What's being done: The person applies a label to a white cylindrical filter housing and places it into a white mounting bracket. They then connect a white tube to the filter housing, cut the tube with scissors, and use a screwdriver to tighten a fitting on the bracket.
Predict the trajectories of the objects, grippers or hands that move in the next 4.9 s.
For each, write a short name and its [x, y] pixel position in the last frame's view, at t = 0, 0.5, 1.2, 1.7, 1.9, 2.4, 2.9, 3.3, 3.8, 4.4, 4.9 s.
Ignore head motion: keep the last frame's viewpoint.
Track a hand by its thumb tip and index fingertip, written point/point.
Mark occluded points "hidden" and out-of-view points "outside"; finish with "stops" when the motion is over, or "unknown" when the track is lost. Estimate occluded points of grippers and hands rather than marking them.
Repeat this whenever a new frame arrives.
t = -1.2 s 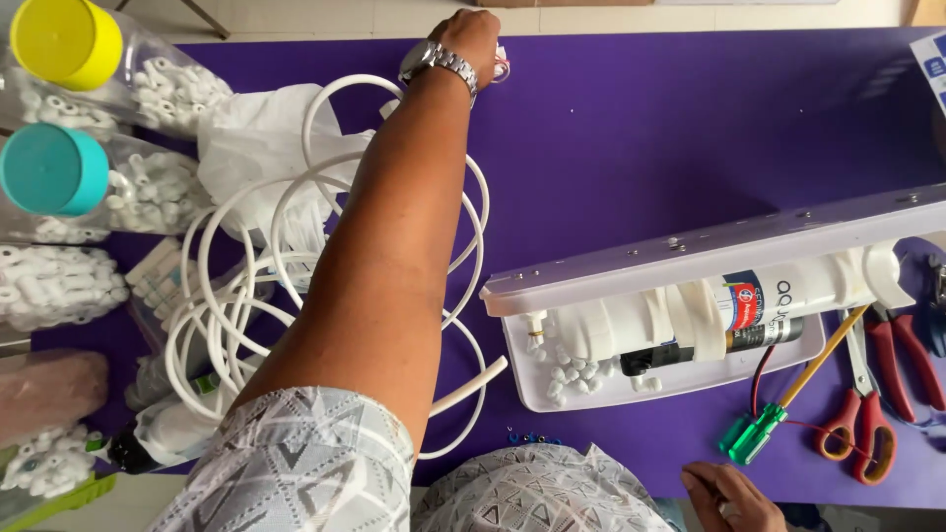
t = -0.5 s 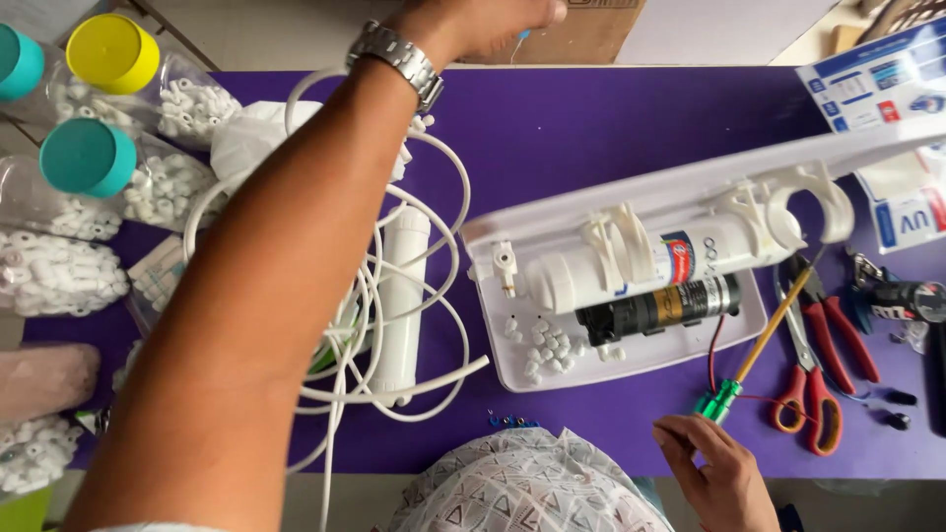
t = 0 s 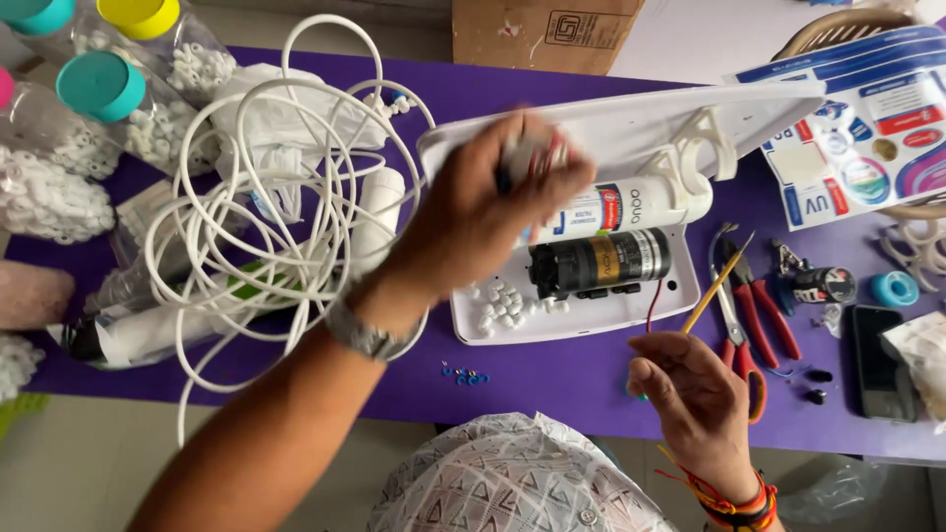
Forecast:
blue and white solenoid valve with red and white wires: [532, 163] [634, 365] [593, 393] [556, 407] [561, 400] [619, 390] [640, 389] [655, 355] [689, 306] [705, 319] [643, 441]
left hand: [582, 171]/[571, 167] [621, 345]/[635, 319] [618, 391]/[616, 380] [571, 388]/[559, 374] [586, 387]/[568, 360] [606, 391]/[607, 349] [637, 409]/[620, 399] [629, 396]/[614, 399] [540, 383]/[539, 384] [522, 400]/[519, 413] [573, 420]/[602, 451]
right hand: [641, 364]/[638, 340] [628, 392]/[656, 316] [711, 359]/[706, 350] [789, 348]/[803, 312] [762, 369]/[768, 335] [627, 437]/[635, 379] [664, 395]/[635, 373] [659, 365]/[638, 345] [706, 303]/[676, 296] [730, 297]/[701, 316] [644, 381]/[617, 393]

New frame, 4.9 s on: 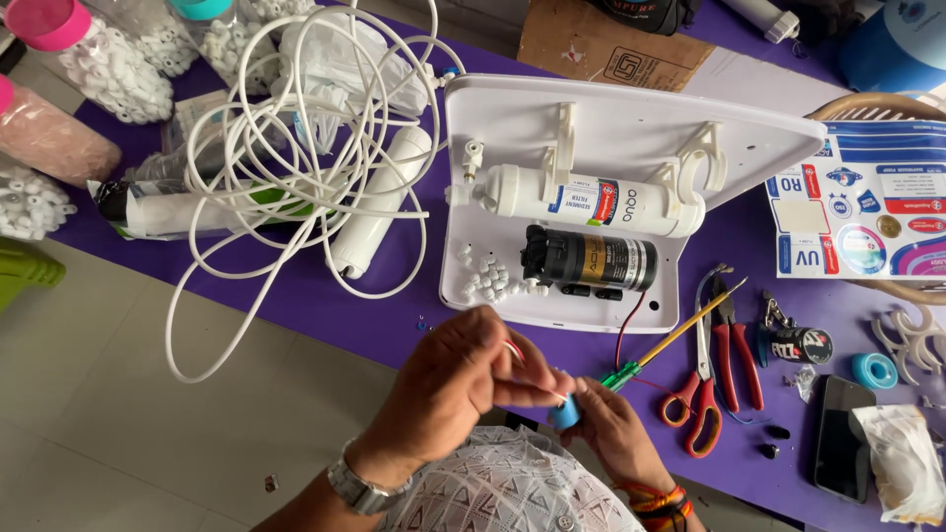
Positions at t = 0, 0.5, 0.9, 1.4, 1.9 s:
blue and white solenoid valve with red and white wires: [563, 409] [593, 394] [597, 387] [601, 379] hidden
left hand: [483, 325]/[503, 366] [522, 357]/[536, 402] [548, 363]/[555, 403] [533, 351]/[538, 391] [513, 324]/[517, 364]
right hand: [592, 378]/[565, 385] [663, 257]/[667, 241] [661, 252]/[666, 246] [670, 299]/[676, 295] [617, 317]/[622, 311]

